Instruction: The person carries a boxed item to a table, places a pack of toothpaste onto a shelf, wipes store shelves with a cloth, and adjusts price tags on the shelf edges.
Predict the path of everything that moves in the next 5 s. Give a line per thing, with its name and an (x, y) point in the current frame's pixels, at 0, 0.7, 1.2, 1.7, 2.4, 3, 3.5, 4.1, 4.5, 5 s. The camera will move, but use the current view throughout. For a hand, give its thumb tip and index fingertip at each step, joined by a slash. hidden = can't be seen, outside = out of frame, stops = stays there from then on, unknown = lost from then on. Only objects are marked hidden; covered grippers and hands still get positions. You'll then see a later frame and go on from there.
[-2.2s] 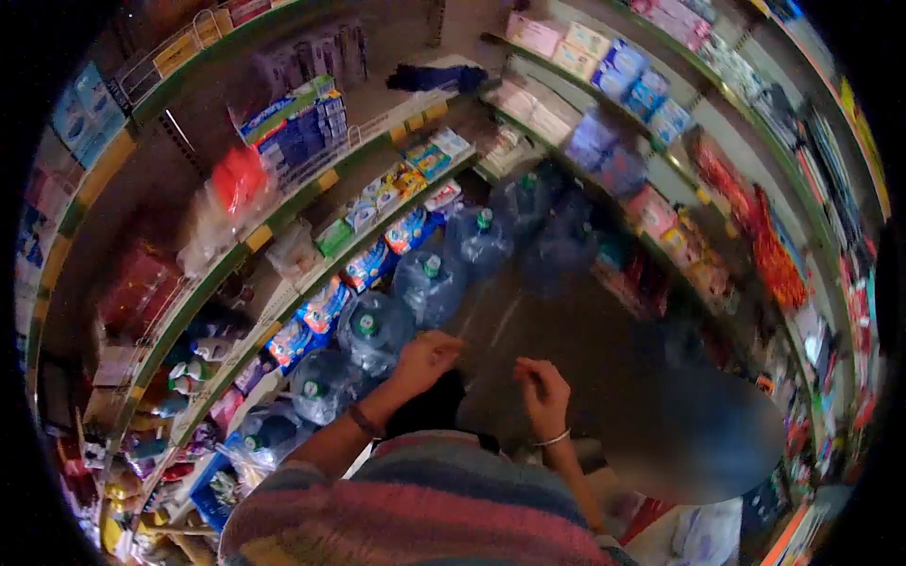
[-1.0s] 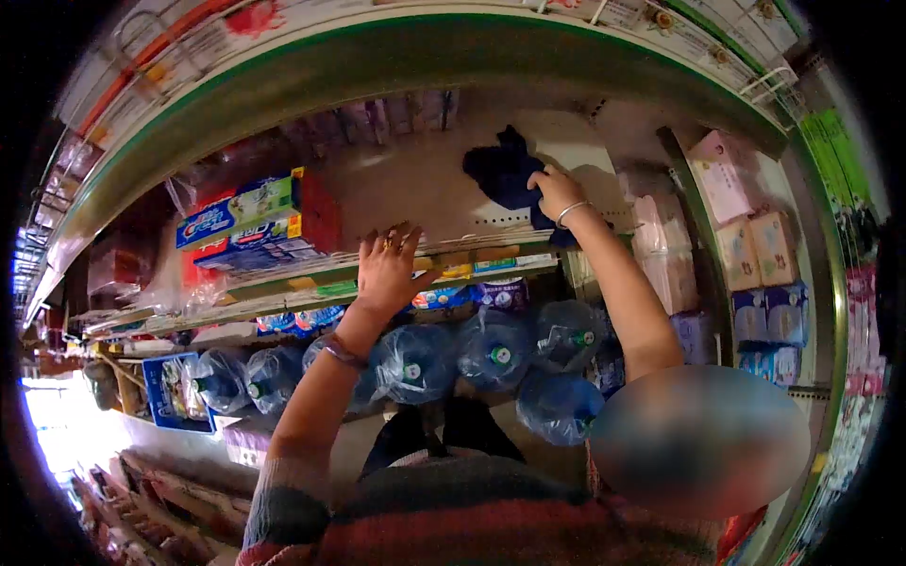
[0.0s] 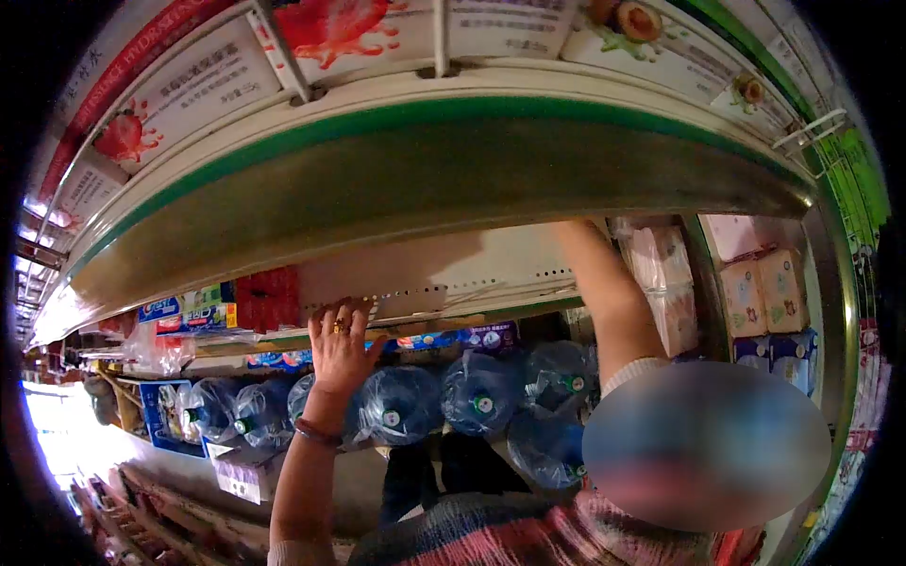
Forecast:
dark blue cloth: (491, 223) (530, 207) (596, 243) hidden hidden (560, 202) (517, 190) (485, 198) (477, 206) (438, 268)
left hand: (379, 336)/(366, 304) (374, 334)/(364, 305) (377, 335)/(365, 306) (375, 346)/(362, 328) (376, 336)/(368, 322) (373, 332)/(363, 310) stops
right hand: (535, 172)/(543, 151) (528, 164)/(541, 141) (597, 218)/(584, 187) (531, 161)/(523, 130) (513, 171)/(499, 141) (550, 171)/(538, 142) (546, 157)/(535, 125) (464, 188)/(444, 161) (446, 212)/(444, 188) (408, 175)/(425, 166)

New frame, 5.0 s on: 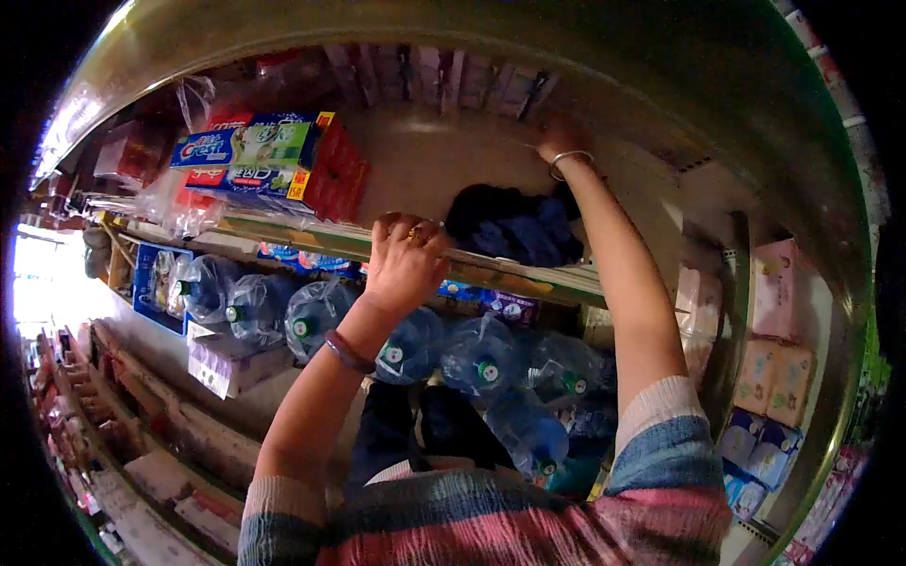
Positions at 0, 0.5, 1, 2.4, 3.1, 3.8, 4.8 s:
dark blue cloth: (515, 224) (515, 224) (515, 224) (523, 141) (391, 85) (396, 97) (494, 192)
purple multipack of toothbrushes: (442, 81) (502, 91) (620, 140) (663, 145) stops
left hand: (446, 261)/(442, 238) (442, 260)/(448, 237) (526, 161)/(514, 118) (453, 235)/(449, 228) (468, 262)/(452, 229) (469, 259)/(453, 232) (461, 262)/(457, 242)
right hand: (525, 121)/(541, 121) (572, 141)/(584, 128) (657, 181)/(661, 173) (507, 142)/(530, 107) (370, 110)/(365, 83) (394, 108)/(383, 88) (497, 215)/(475, 183)

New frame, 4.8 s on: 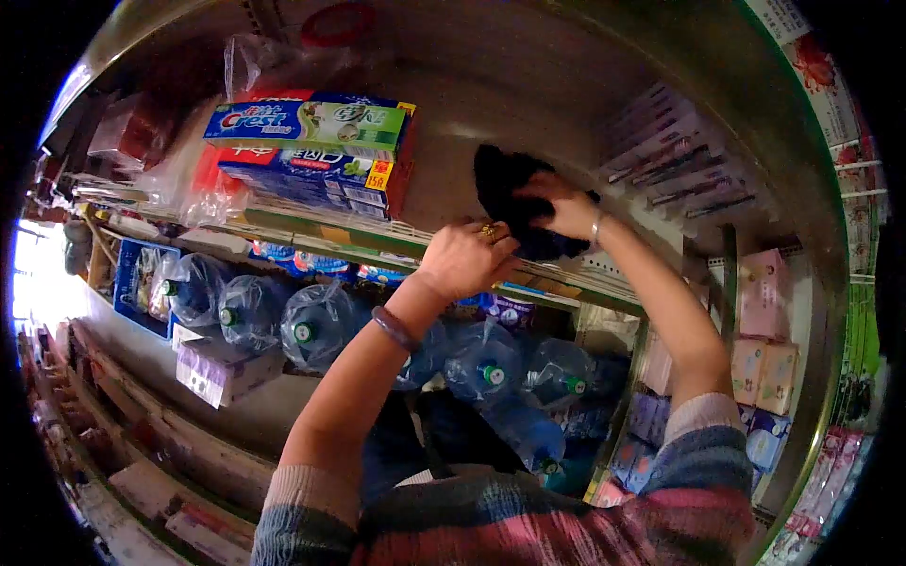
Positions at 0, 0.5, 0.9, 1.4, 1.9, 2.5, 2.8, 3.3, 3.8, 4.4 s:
dark blue cloth: (524, 201) (443, 168) (565, 228) (599, 242) (503, 199) (469, 172) (555, 217) (458, 167) (647, 263) (673, 248)
left hand: (516, 266)/(511, 247) (505, 258)/(502, 249) (505, 254)/(500, 252) (498, 260)/(497, 255) (499, 263)/(493, 261) (498, 261)/(494, 257) (498, 260)/(494, 257) (502, 259)/(493, 256) (501, 260)/(496, 258) (507, 249)/(506, 238)
right hand: (535, 223)/(517, 191) (450, 204)/(434, 170) (591, 260)/(581, 228) (592, 254)/(593, 219) (510, 220)/(512, 183) (454, 190)/(473, 165) (576, 219)/(586, 197) (450, 194)/(466, 176) (665, 274)/(679, 259) (716, 253)/(714, 239)

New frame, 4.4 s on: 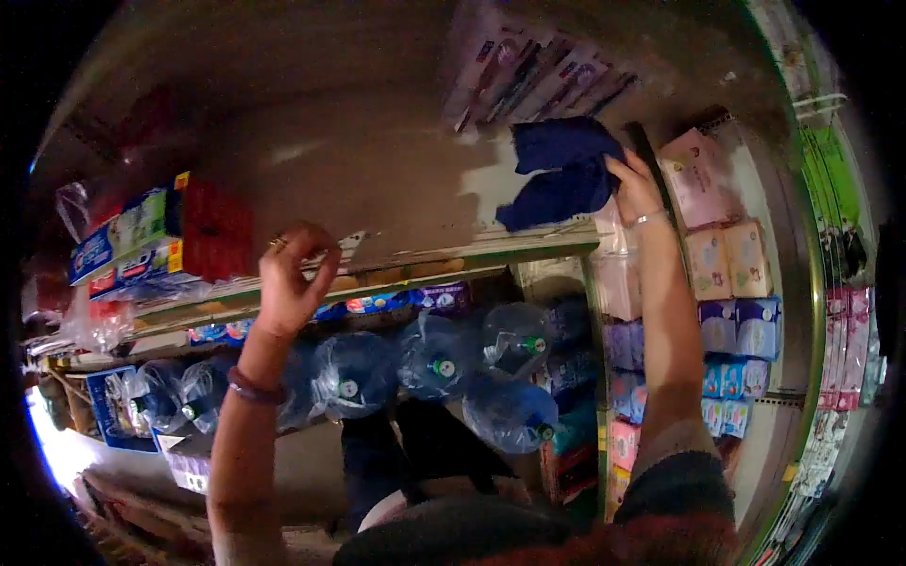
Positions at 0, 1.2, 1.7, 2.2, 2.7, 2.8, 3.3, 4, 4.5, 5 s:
dark blue cloth: (563, 170) (633, 76) (652, 101) (516, 97) (635, 155) (569, 182) (536, 206) stops
purple multipack of toothbrushes: (531, 74) (526, 77) (536, 81) (507, 75) (514, 80) (515, 81) (519, 84) (344, 83) (301, 93) hidden
left hand: (335, 259)/(328, 249) (483, 29)/(475, 20) (475, 34)/(460, 29) (476, 31)/(468, 15) unknown
right hand: (609, 155)/(604, 142) (654, 48)/(634, 24) (673, 67)/(673, 54) (552, 44)/(545, 32) (652, 133)/(657, 127) (594, 160)/(600, 150) (607, 100)/(609, 78) (445, 56)/(450, 45) (380, 55)/(390, 42) (420, 114)/(437, 69)

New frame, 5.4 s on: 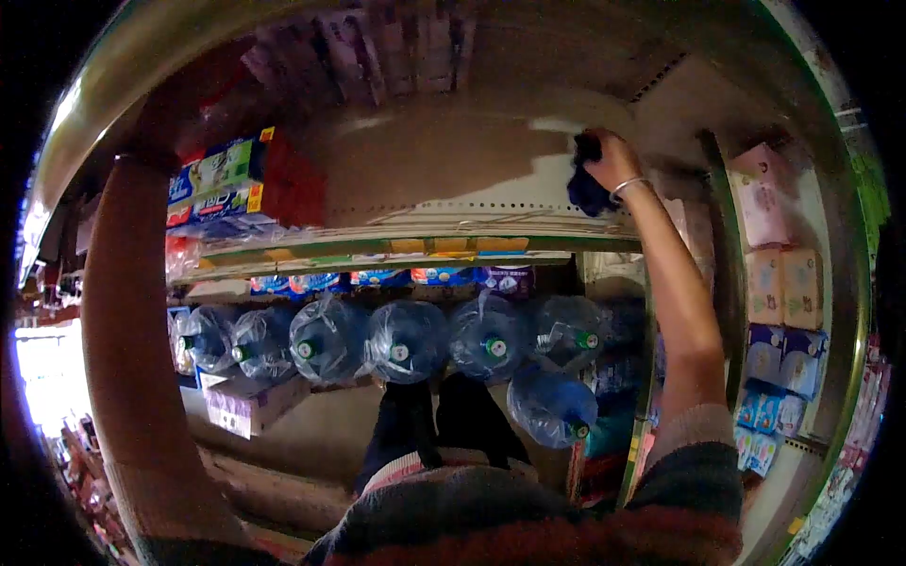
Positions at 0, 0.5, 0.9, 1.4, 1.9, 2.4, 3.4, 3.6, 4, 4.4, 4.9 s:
dark blue cloth: (590, 175) (408, 184) (644, 192) (631, 249) (581, 243) (559, 232) (568, 225) (535, 235) (595, 230) (638, 230) (650, 244)
white wire shelf guard rail: (432, 226) (432, 226) (432, 226) (432, 226) (467, 211) (470, 197) (463, 184) (463, 184) (468, 188) (488, 183) (489, 187)
right hand: (582, 164)/(581, 131) (437, 213)/(403, 206) (653, 213)/(640, 190) (638, 264)/(665, 250) (592, 244)/(611, 243) (581, 236)/(601, 231) (581, 228)/(595, 233) (557, 239)/(575, 238) (602, 237)/(618, 241) (650, 238)/(662, 238) (666, 244)/(682, 247)

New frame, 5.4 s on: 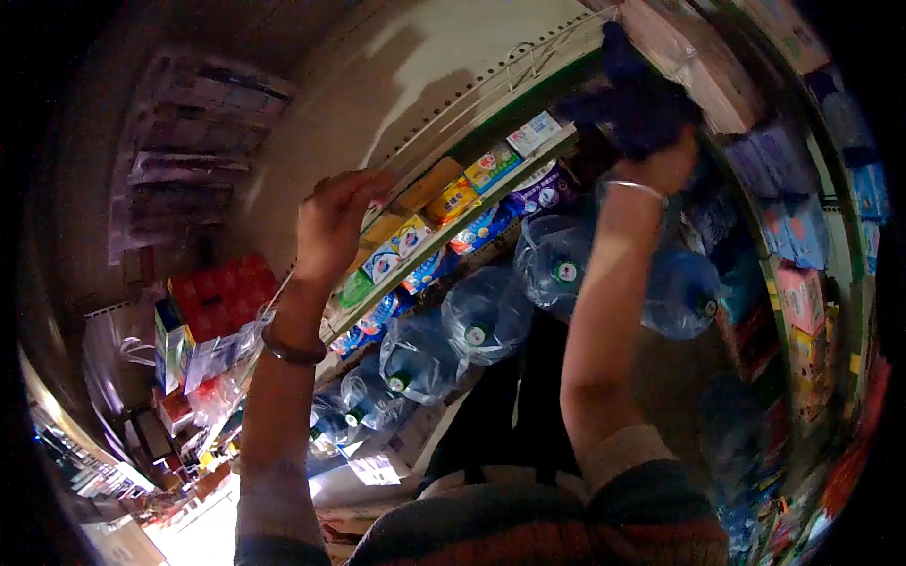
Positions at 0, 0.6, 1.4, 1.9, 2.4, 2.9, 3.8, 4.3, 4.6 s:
dark blue cloth: (634, 102) (504, 99) (589, 54) (622, 71) (454, 188) (403, 195) (285, 332) (258, 390) (249, 397)
white wire shelf guard rail: (403, 146) (420, 146) (434, 141) (426, 146) (381, 189) stops
left hand: (367, 189)/(379, 176) (371, 190)/(377, 176) (366, 190)/(378, 179) (369, 196)/(372, 178) (337, 331)/(334, 305) (354, 309)/(345, 282) (316, 372)/(312, 363) (336, 420)/(328, 413) (334, 436)/(328, 429)
right hand: (654, 109)/(649, 94) (517, 147)/(490, 95) (621, 89)/(591, 38) (652, 98)/(643, 59) (438, 205)/(438, 149) (392, 252)/(389, 195) (288, 360)/(276, 326) (260, 398)/(244, 382) (259, 406)/(246, 398)

